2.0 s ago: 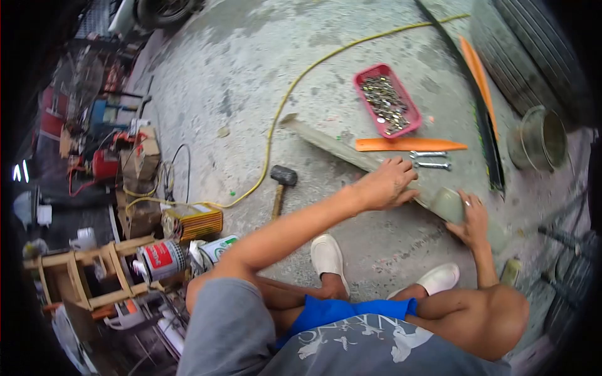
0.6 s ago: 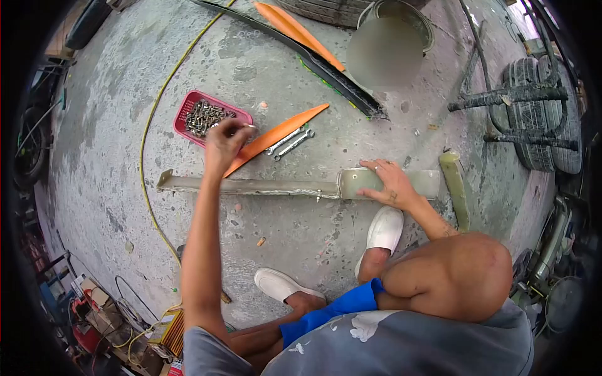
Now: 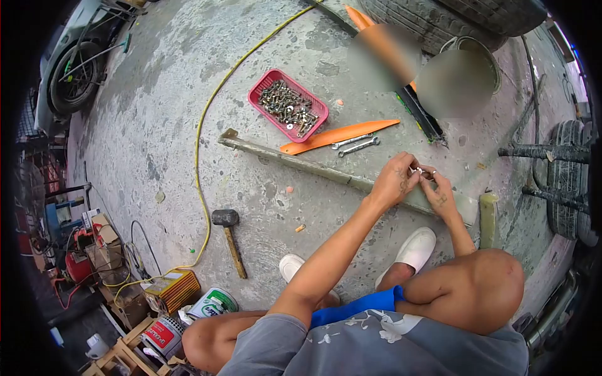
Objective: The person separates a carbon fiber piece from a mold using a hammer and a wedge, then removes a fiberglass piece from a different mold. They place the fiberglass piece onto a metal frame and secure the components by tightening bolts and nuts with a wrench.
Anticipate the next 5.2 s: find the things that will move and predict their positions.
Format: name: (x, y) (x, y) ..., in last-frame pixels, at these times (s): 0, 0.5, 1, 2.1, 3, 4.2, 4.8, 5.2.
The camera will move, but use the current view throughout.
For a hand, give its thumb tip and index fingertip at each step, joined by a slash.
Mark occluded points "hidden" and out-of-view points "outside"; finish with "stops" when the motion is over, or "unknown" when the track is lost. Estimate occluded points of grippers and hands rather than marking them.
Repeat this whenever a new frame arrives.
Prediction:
left hand: (418, 171)/(415, 165) (418, 174)/(415, 169) (290, 109)/(286, 108) (310, 22)/(298, 22) (305, 103)/(310, 100) (422, 174)/(420, 171) (420, 170)/(415, 169) (419, 171)/(412, 173)
right hand: (421, 177)/(420, 167) (421, 180)/(419, 173) (413, 190)/(418, 177) (413, 198)/(417, 184) (415, 194)/(419, 179) (424, 181)/(426, 178) stops

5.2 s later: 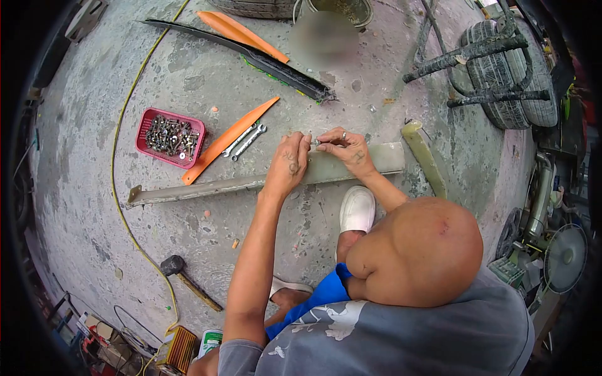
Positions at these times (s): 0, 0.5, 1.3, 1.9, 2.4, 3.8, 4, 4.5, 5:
left hand: (308, 139)/(304, 144) (305, 137)/(305, 144) (306, 136)/(306, 127) (303, 135)/(298, 139) (298, 134)/(294, 144) (297, 132)/(294, 142) (297, 131)/(293, 143) (295, 131)/(293, 146) (282, 128)/(289, 124)
right hand: (322, 145)/(320, 139) (318, 139)/(316, 133) (315, 135)/(310, 131) (311, 138)/(310, 132) (313, 141)/(310, 134) (314, 132)/(309, 131) (313, 136)/(309, 132) stops

